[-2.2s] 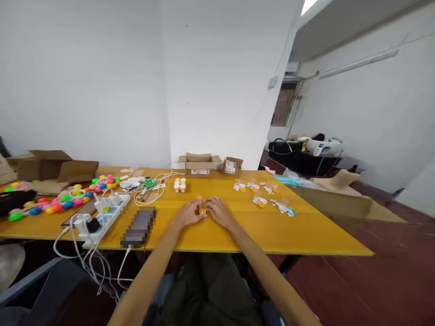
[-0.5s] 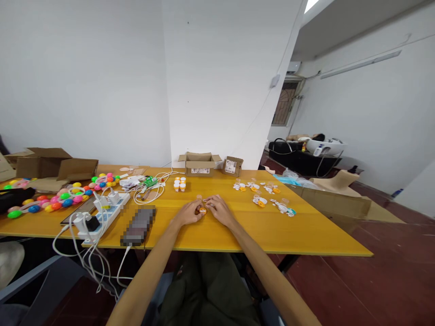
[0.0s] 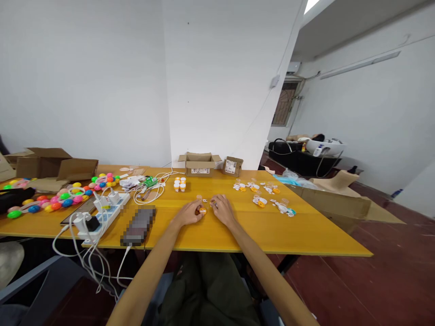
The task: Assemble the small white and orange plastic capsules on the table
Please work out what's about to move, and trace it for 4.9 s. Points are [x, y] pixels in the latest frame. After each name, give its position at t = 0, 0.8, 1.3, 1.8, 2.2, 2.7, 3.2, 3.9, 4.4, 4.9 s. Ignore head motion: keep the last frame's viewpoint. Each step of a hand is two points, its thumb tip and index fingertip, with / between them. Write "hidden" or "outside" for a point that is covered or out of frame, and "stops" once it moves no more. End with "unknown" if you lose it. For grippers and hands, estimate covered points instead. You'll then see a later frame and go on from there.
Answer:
left hand: [202, 214]/[203, 212] [201, 214]/[203, 211] [202, 213]/[203, 211] [201, 213]/[204, 208] [188, 201]/[191, 198] [192, 204]/[196, 202] [200, 211]/[202, 209] [200, 212]/[202, 213] stops
right hand: [210, 203]/[208, 204] [212, 204]/[209, 205] [212, 204]/[210, 205] [211, 202]/[208, 203] [209, 204]/[203, 202] [209, 205]/[203, 204] [207, 207]/[204, 208] [204, 211]/[201, 212] [200, 212]/[199, 212] [199, 213]/[199, 212]

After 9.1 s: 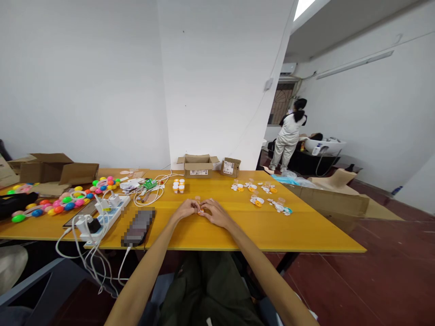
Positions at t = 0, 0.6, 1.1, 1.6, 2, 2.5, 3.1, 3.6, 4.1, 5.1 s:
right hand: [198, 214]/[196, 212] [200, 211]/[198, 210] [203, 211]/[200, 213] [202, 211]/[201, 214] [203, 211]/[202, 215] [206, 207]/[203, 208] [206, 209]/[201, 210] stops

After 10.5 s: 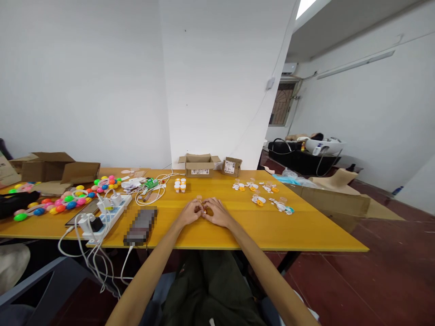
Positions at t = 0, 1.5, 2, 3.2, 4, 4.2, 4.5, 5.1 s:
left hand: [201, 212]/[203, 214] [204, 210]/[203, 214] [202, 210]/[203, 213] [193, 204]/[194, 203] [192, 206]/[196, 204] [192, 204]/[195, 204] [192, 205]/[195, 203] [203, 215]/[204, 213]
right hand: [201, 215]/[201, 213] [200, 216]/[201, 213] [211, 207]/[204, 204] [218, 203]/[212, 202] [212, 205]/[208, 205] [214, 206]/[209, 202] [218, 206]/[213, 203] [213, 196]/[213, 202]

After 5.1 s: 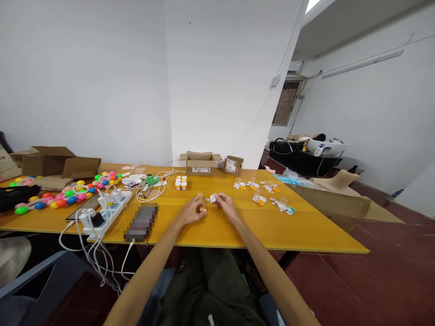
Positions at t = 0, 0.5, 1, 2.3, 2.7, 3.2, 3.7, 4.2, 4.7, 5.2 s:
white capsule cap: [213, 198] [209, 201] [205, 204] [204, 207] stops
right hand: [214, 194]/[213, 200] [208, 200]/[210, 203] [205, 205]/[207, 208] [201, 211]/[202, 207] stops

